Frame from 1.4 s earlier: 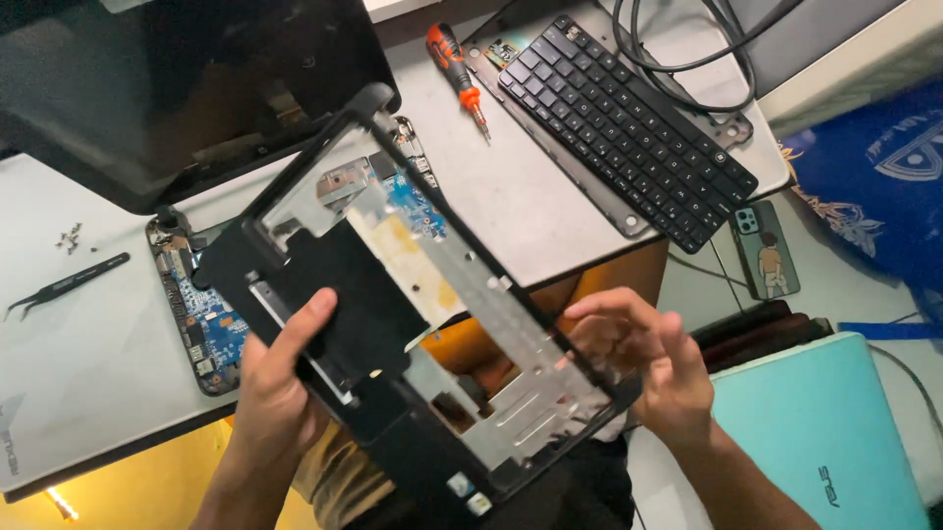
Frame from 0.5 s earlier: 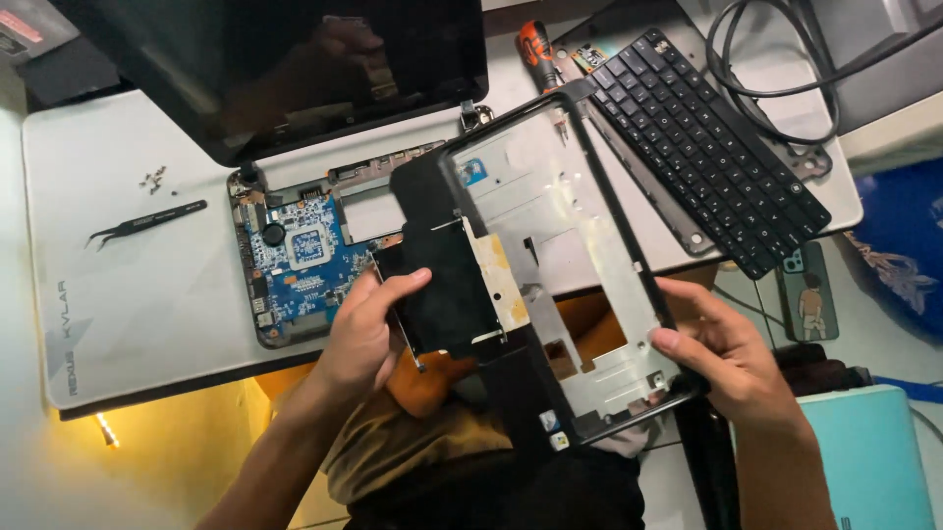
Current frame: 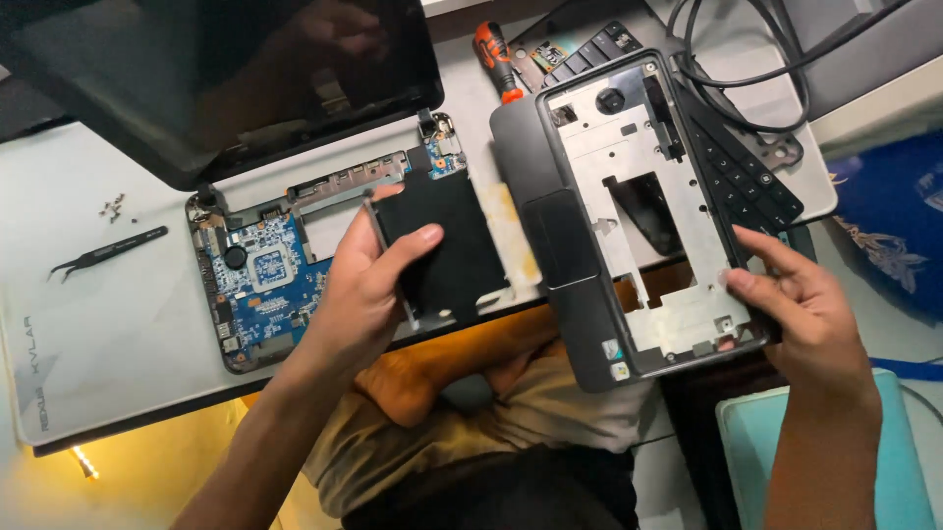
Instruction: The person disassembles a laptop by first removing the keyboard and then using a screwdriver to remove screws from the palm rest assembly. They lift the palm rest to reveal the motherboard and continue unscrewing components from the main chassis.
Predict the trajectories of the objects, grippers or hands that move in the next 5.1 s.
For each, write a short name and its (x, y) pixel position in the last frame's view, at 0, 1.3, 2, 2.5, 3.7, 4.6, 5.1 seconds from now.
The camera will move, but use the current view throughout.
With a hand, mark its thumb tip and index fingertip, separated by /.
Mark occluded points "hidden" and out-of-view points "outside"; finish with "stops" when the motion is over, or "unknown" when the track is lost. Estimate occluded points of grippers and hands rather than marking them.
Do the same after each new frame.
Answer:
black palm rest frame: (634, 221) (648, 153) (678, 188) (733, 170) (573, 152) (326, 216) (326, 216)
black hard drive caddy: (446, 250) (491, 111) stops
left hand: (432, 231)/(423, 204) (254, 282)/(258, 258) (554, 48)/(563, 44) (536, 36)/(556, 33) (170, 254)/(171, 240) (215, 289)/(217, 281) (175, 278)/(164, 256)
right hand: (736, 280)/(729, 233) (804, 152)/(802, 150) (793, 191)/(784, 190) (775, 191)/(763, 185) (740, 143)/(757, 138) (463, 48)/(450, 42) (487, 36)/(486, 24)

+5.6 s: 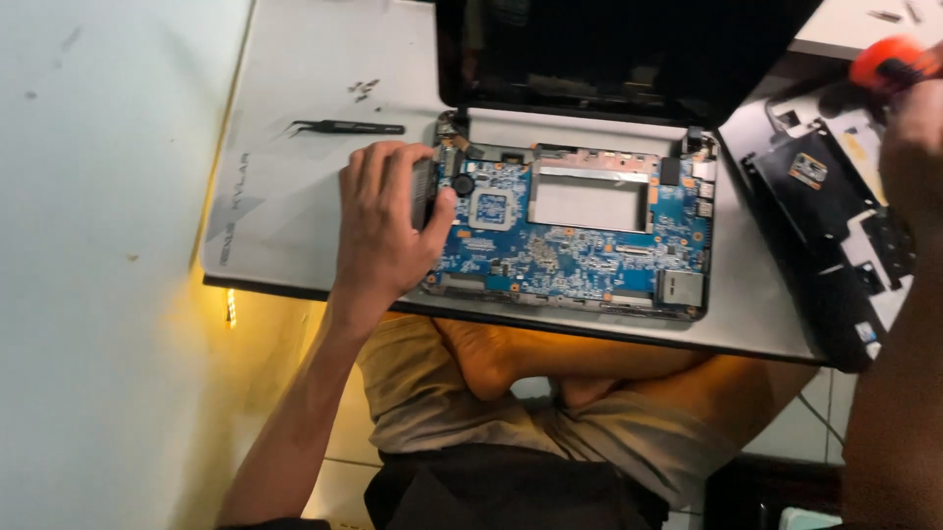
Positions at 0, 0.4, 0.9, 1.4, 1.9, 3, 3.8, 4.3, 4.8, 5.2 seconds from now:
black palm rest frame: (840, 228) outside outside outside stops
orange and black screwdriver: hidden (804, 219) (828, 162) (865, 150) (808, 129) (779, 161) (767, 211) (747, 212) (723, 220) (717, 219)
left hand: (447, 191)/(433, 162) (458, 198)/(435, 162) (456, 196)/(433, 162) (484, 206)/(465, 169) (571, 311)/(572, 228) (714, 220)/(705, 209) (703, 226)/(695, 221) (693, 222)/(704, 217) (688, 208)/(706, 217) (684, 211)/(694, 214)

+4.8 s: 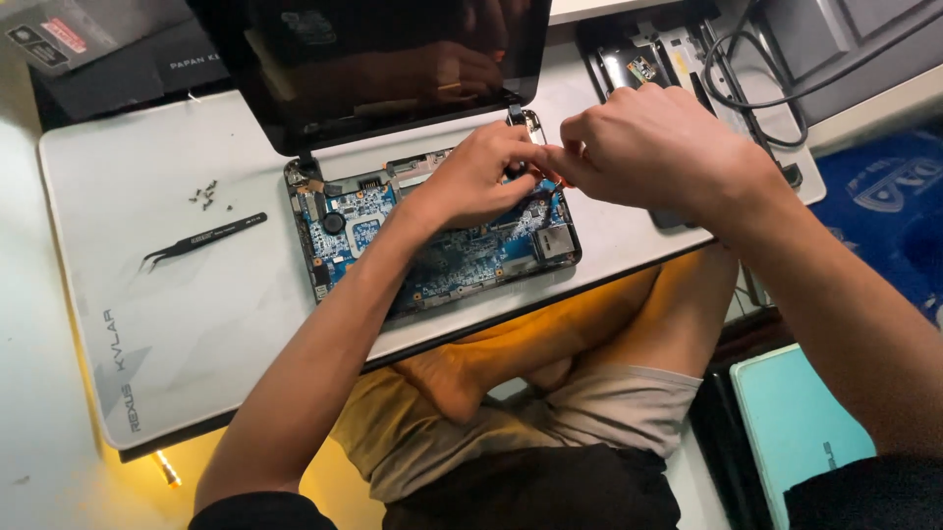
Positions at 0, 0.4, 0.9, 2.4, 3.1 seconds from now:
orange and black screwdriver: (560, 174) (555, 175) (568, 175) (564, 182) (574, 154)
left hand: (536, 175)/(553, 177) (535, 178)/(545, 178) (535, 177)/(550, 181) (535, 175)/(551, 181) (552, 202)/(550, 187)
right hand: (548, 154)/(595, 169) (548, 171)/(594, 177) (564, 183)/(597, 175) (571, 187)/(604, 191) (542, 162)/(613, 168)

